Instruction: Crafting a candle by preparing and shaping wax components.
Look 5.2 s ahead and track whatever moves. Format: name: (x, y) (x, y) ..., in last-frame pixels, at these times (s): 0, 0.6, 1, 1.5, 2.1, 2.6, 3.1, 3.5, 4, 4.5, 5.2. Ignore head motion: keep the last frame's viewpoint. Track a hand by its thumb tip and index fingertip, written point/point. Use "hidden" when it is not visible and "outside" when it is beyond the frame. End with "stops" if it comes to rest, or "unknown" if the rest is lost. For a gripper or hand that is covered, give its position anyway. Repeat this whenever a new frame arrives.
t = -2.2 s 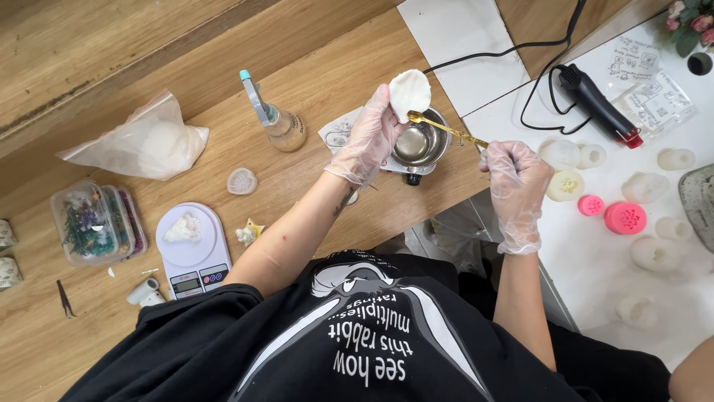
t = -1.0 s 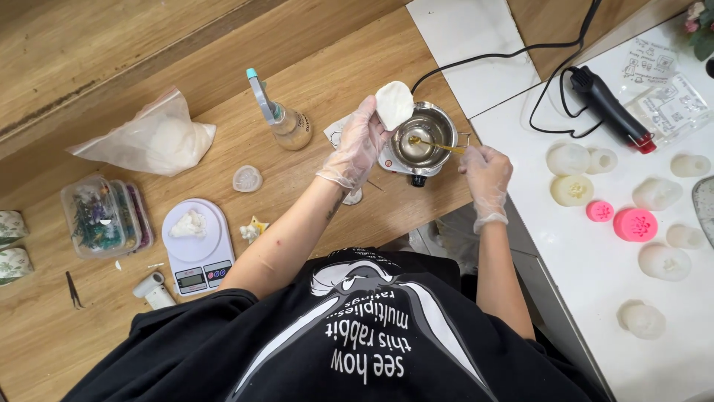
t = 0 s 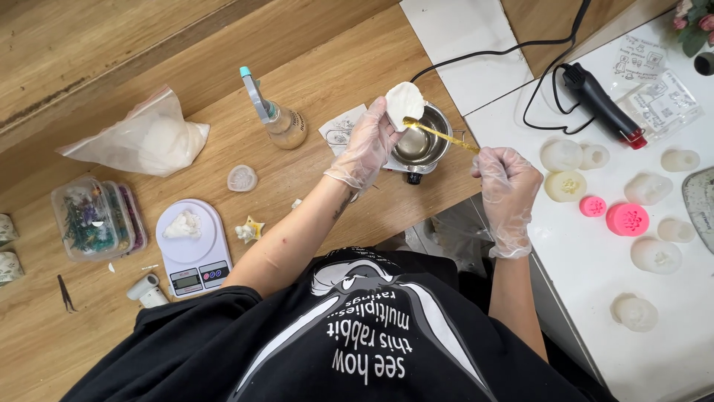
thick white wax disc: (404, 105) (289, 138) (218, 179) (218, 193) (227, 187) (239, 187) (239, 185) (237, 183) (255, 188) (253, 192) (249, 191)
gold long-handled spoon: (440, 134) (427, 142) (425, 147) (335, 178) stops
left hand: (381, 97)/(399, 96) (253, 142)/(278, 132) (177, 194)/(206, 174) (173, 204)/(207, 187) (183, 193)/(219, 177) (194, 188)/(231, 175) (193, 186)/(230, 176) (190, 186)/(233, 172) (209, 185)/(253, 175) (211, 189)/(249, 177) (211, 189)/(243, 177)
right hand: (483, 152)/(476, 161) (456, 141)/(451, 154) (459, 147)/(459, 163) (349, 196)/(368, 156) (195, 173)/(209, 131) (200, 228)/(200, 215) (210, 206)/(228, 186) (209, 262)/(210, 234) (217, 325)/(183, 308) (222, 334)/(216, 312) (229, 221)/(227, 180)

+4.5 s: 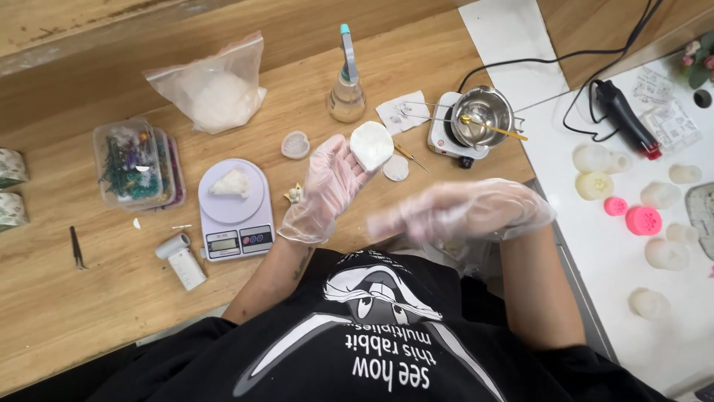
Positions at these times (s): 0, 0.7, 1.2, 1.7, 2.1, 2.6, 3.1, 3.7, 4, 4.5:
thick white wax disc: (371, 145) (366, 144) (361, 146) (339, 143) (338, 142) (336, 143) (339, 141) (342, 144) (355, 147) (344, 146)
left hand: (337, 134)/(366, 132) (334, 136)/(359, 132) (329, 136)/(356, 132) (304, 136)/(332, 132) (303, 134)/(327, 132) (303, 137)/(322, 131) (306, 133)/(322, 131) (311, 135)/(332, 133) (324, 137)/(346, 135) (310, 137)/(327, 141)
right hand: (421, 234)/(382, 229) (429, 135)/(410, 108) (429, 122)/(416, 100) (397, 187)/(400, 157) (396, 184)/(396, 163) (389, 174)/(391, 169) (389, 171)/(397, 168) (490, 105)/(485, 111) (504, 108)/(502, 107) (404, 171)/(399, 146)

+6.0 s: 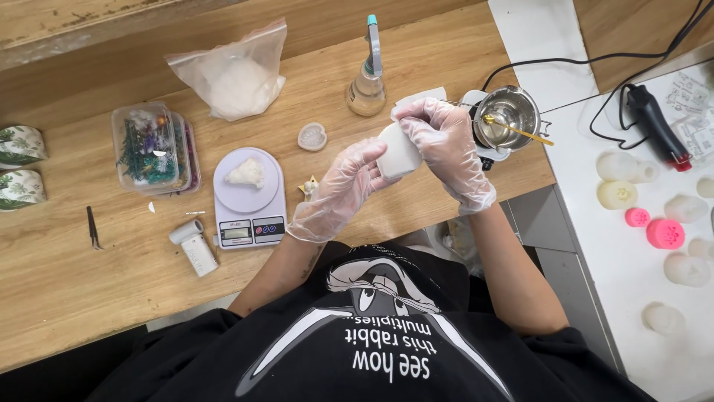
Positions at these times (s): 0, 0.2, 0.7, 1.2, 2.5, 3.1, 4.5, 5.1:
thick white wax disc: (397, 160) (396, 161) (394, 158) (395, 161) (402, 170) (399, 162) (432, 153) (522, 118)
thin white wax slice: (397, 147) (395, 149) (395, 145) (395, 148) (404, 153) (401, 152) (426, 144) (517, 113)
left hand: (379, 143)/(395, 137) (389, 152)/(401, 139) (384, 153)/(391, 139) (387, 152)/(394, 140) (395, 161)/(403, 148) (399, 166)/(404, 144) (418, 148)/(434, 134) (513, 111)/(514, 113)
right hand: (405, 122)/(398, 117) (406, 124)/(396, 118) (409, 135)/(402, 116) (404, 143)/(395, 118) (401, 152)/(396, 139) (397, 155)/(394, 133) (459, 163)/(468, 123) (544, 123)/(548, 111)

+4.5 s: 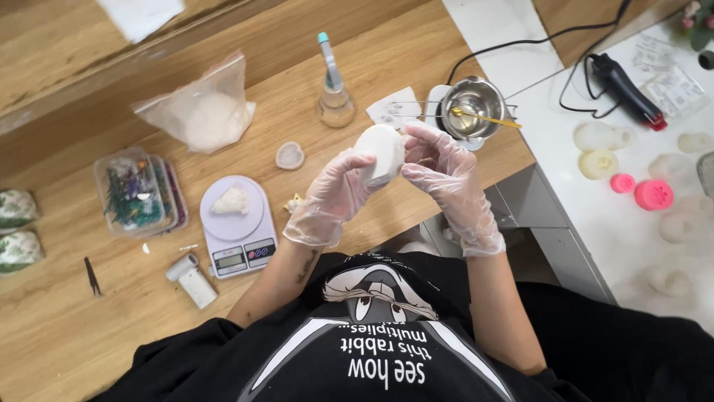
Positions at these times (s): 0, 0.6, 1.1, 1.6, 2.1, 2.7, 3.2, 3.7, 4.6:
thick white wax disc: (383, 160) (476, 107) (489, 88) (487, 82) (470, 94) (474, 97) (471, 96) (483, 87) (458, 125)
thin white wax slice: (377, 151) (473, 101) (485, 82) (483, 76) (465, 89) (470, 93) (467, 91) (484, 80) (459, 115)
left hand: (369, 157)/(387, 138) (466, 101)/(472, 102) (480, 81)/(481, 84) (477, 78)/(479, 81) (463, 88)/(467, 89) (468, 92)/(470, 91) (464, 91)/(468, 90) (477, 87)/(475, 85) (460, 130)/(459, 108)
right hand: (407, 166)/(410, 126) (496, 109)/(499, 96) (507, 88)/(509, 83) (507, 88)/(509, 86) (497, 98)/(492, 94) (504, 89)/(499, 92) (503, 89)/(496, 92) (497, 85)/(490, 87) (458, 115)/(445, 98)

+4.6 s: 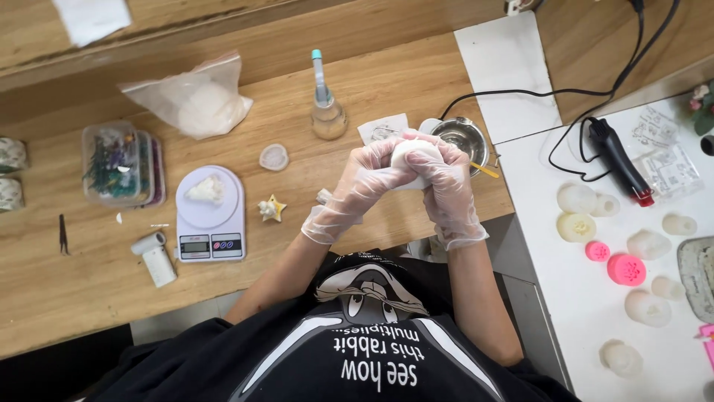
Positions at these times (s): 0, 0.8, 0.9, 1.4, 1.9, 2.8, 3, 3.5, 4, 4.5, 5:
thick white wax disc: (414, 164) (392, 165) (415, 156) (461, 130) (461, 131) (455, 134) stops
thin white wax slice: (415, 155) (389, 157) (412, 147) hidden hidden hidden hidden hidden hidden hidden (455, 131)
left hand: (413, 171)/(418, 148) (389, 170)/(391, 144) (409, 162)/(425, 142) (454, 139)/(460, 126) (461, 133)/(484, 114) (453, 135)/(477, 120) (455, 133)/(477, 117) (445, 135)/(466, 123) (445, 135)/(473, 119) (444, 136)/(463, 126) (454, 144)/(470, 122)
right hand: (412, 155)/(406, 136) (426, 162)/(420, 148) (443, 154)/(438, 141) (473, 132)/(471, 122) (473, 134)/(470, 126) (473, 134)/(467, 126) (470, 134)/(466, 128) (461, 132)/(459, 133) (469, 131)/(461, 129) (460, 138)/(458, 135) (470, 133)/(465, 128)

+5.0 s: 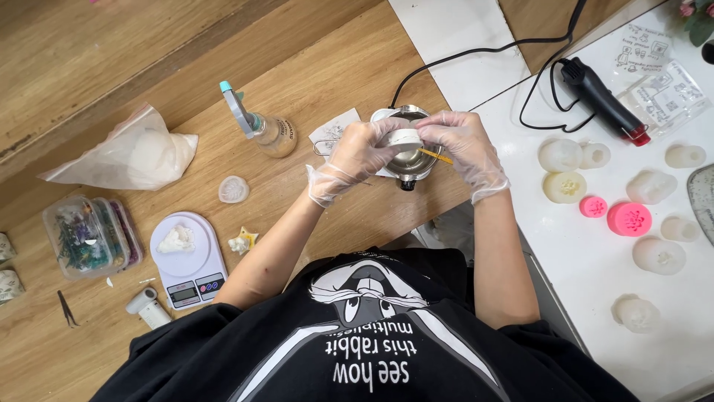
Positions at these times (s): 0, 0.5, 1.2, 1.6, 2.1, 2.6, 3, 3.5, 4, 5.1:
thick white wax disc: (405, 142) (401, 141) (399, 138) (391, 141) (397, 146) (398, 145) (409, 136) (406, 146) (408, 144) (366, 160)
thin white wax slice: (404, 135) (398, 134) (396, 133) (389, 138) (395, 141) (395, 141) (398, 140) (402, 140) (407, 139) (365, 150)
left hand: (401, 152)/(415, 125) (397, 149)/(403, 125) (396, 146)/(402, 121) (388, 147)/(393, 126) (394, 155)/(398, 129) (394, 153)/(397, 129) (405, 142)/(403, 116) (398, 152)/(403, 129) (407, 150)/(402, 121) (365, 168)/(367, 149)
right hand: (422, 133)/(418, 127) (422, 130)/(414, 126) (424, 127)/(419, 122) (416, 141)/(410, 126) (411, 130)/(408, 131) (428, 133)/(420, 127) (399, 137)/(407, 126) (442, 132)/(434, 122) (431, 120)/(424, 125) (367, 151)/(358, 139)

